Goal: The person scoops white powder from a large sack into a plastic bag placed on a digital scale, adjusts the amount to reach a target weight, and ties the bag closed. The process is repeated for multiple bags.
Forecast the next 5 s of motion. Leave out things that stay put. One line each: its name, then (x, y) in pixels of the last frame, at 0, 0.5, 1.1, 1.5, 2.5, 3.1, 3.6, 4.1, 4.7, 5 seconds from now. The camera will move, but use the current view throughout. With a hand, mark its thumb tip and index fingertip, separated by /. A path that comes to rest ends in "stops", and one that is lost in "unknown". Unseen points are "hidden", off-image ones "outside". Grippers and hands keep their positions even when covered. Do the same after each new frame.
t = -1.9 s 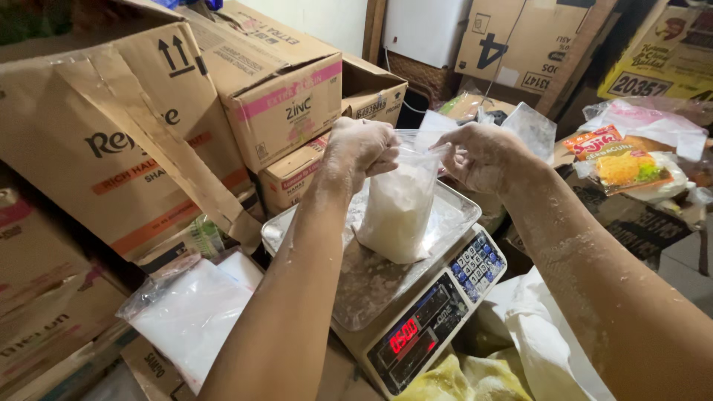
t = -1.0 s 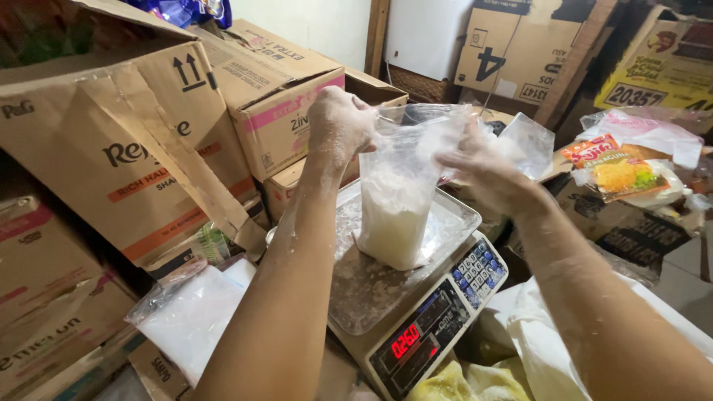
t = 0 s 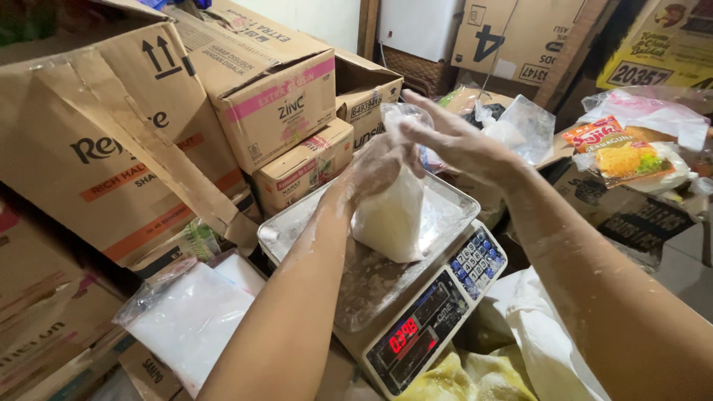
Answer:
clear bag filled with white powder: (391, 208) (385, 213) (386, 210) (389, 214) (388, 209) (375, 223) (376, 224) (537, 193) (374, 207) (382, 238)
left hand: (405, 141)/(414, 160) (426, 127)/(421, 115) (416, 163)/(412, 150) (413, 133)/(412, 125) (405, 159)/(399, 154) (393, 156)/(396, 180) (394, 181)/(392, 193) (469, 95)/(468, 100) (395, 151)/(399, 145) (378, 187)/(382, 181)
right hand: (415, 128)/(413, 113) (385, 182)/(379, 157) (397, 125)/(381, 134) (417, 108)/(395, 122) (426, 148)/(410, 157) (455, 117)/(451, 87) (427, 187)/(422, 188) (476, 148)/(451, 148) (404, 142)/(396, 152) (394, 161)/(383, 174)

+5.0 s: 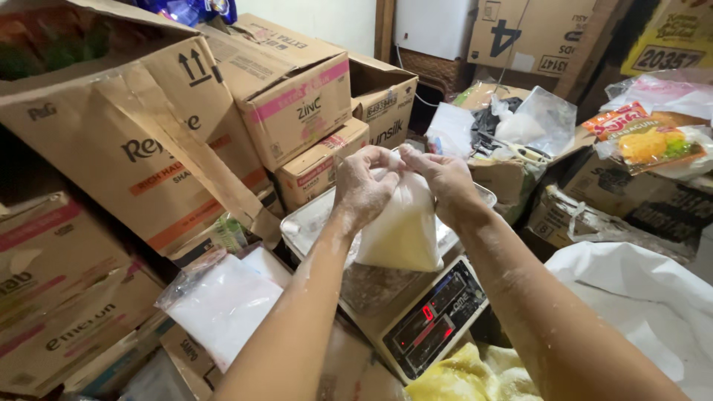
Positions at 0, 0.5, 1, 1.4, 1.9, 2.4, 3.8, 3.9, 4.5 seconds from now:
clear bag filled with white powder: (400, 223) (397, 239) (396, 233) (403, 229) (399, 230) (409, 230) (404, 218) (413, 215) (656, 268)
left hand: (395, 173)/(398, 167) (384, 175)/(390, 165) (382, 172)/(358, 158) (393, 173)/(388, 175) (381, 169)/(369, 160) (393, 169)/(391, 145) (399, 220)/(377, 204) (411, 212)/(384, 199) (691, 255)/(616, 214)
right hand: (410, 148)/(400, 161) (390, 172)/(394, 159) (388, 181)/(412, 159) (400, 188)/(395, 153) (393, 188)/(394, 184) (403, 178)/(403, 187) (409, 242)/(408, 218) (425, 234)/(420, 218) (661, 292)/(619, 269)

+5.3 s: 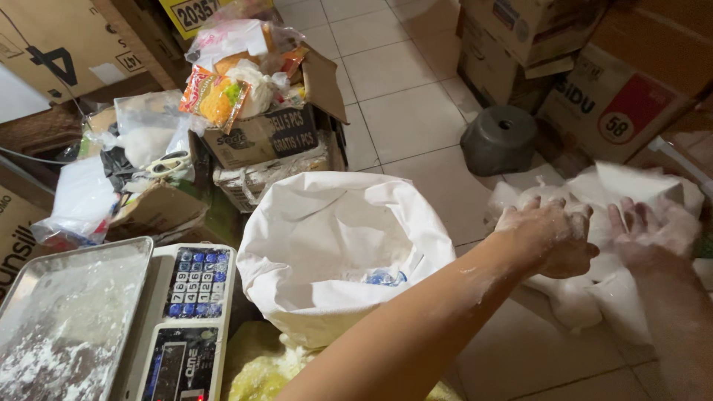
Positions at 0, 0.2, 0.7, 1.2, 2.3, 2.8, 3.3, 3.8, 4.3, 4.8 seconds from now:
left hand: (592, 251)/(581, 215) (575, 265)/(561, 231) (531, 274)/(529, 243) (398, 283)/(399, 256) outside outside outside outside outside outside
right hand: (668, 200)/(652, 198) (641, 216)/(628, 213) (577, 201)/(588, 190) (458, 190)/(465, 169) outside outside outside outside outside outside

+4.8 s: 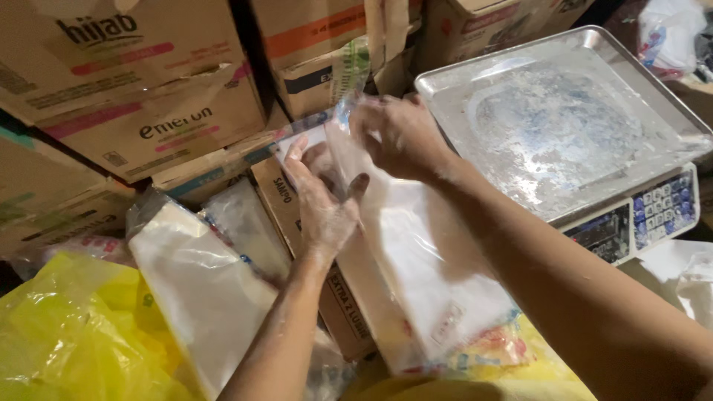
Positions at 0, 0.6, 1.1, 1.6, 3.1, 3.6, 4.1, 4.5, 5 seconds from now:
thin packet of clear plastic bags: (410, 239) (404, 242) (356, 226) (327, 168) (341, 238) (352, 231) stops
empty clear plastic bag: hidden (408, 216) (473, 136) (531, 77) outside outside outside outside outside
left hand: (369, 179)/(318, 138) (382, 174)/(417, 169) (382, 205)/(374, 192) (311, 166)/(302, 158) (526, 167)/(473, 156) outside outside outside outside
right hand: (367, 131)/(363, 134) (412, 119)/(408, 124) (621, 28)/(622, 10) (704, 23)/(707, 20) outside outside outside outside outside

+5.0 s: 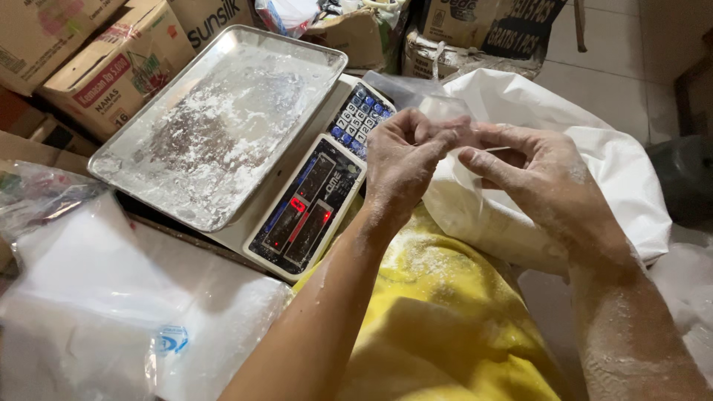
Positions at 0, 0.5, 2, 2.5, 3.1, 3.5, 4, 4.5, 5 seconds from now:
empty clear plastic bag: (440, 117) (440, 118) (512, 159) (488, 154) (451, 182) (454, 195) (459, 164) (438, 152) (447, 126)
left hand: (454, 129)/(434, 143) (473, 119)/(468, 129) (492, 166)/(473, 166) (461, 134)/(456, 145) (449, 144)/(438, 158) (402, 164)/(378, 157) (407, 121)/(396, 127) (375, 127)/(375, 124) (387, 120)/(388, 106)
right hand: (465, 156)/(460, 132) (483, 173)/(473, 176) (510, 102)/(497, 101) (476, 105)/(470, 102) (457, 159)/(445, 164) (487, 167)/(480, 161) (517, 145)/(504, 141) (512, 154)/(481, 132) (466, 154)/(481, 105)

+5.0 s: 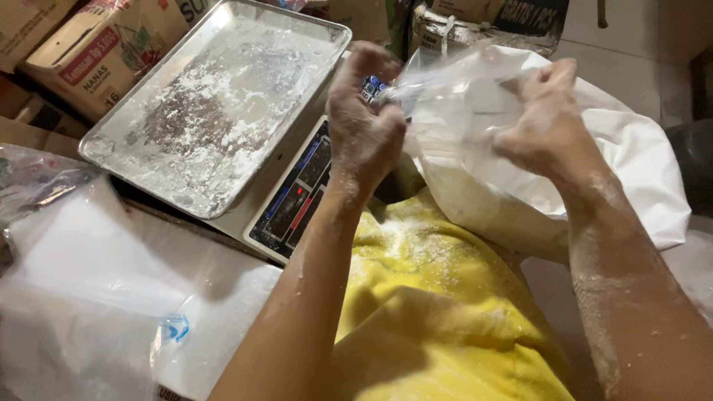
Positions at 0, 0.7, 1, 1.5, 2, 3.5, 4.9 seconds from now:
empty clear plastic bag: (457, 106) (423, 97) (432, 83) (436, 71) (440, 67) (430, 65) (479, 90)
powder-coated scoop: hidden hidden hidden hidden hidden (474, 150) (576, 66)
left hand: (392, 99)/(394, 84) (376, 107)/(370, 70) (385, 104)/(384, 62) (384, 92)/(382, 52) (380, 89)/(381, 51) (380, 90)/(377, 50) (480, 74)/(468, 80)
right hand: (476, 137)/(494, 83) (501, 106)/(484, 125) (535, 124)/(523, 141) (499, 120)/(507, 145) (481, 134)/(505, 127) (458, 153)/(461, 155) (642, 30)/(639, 54)

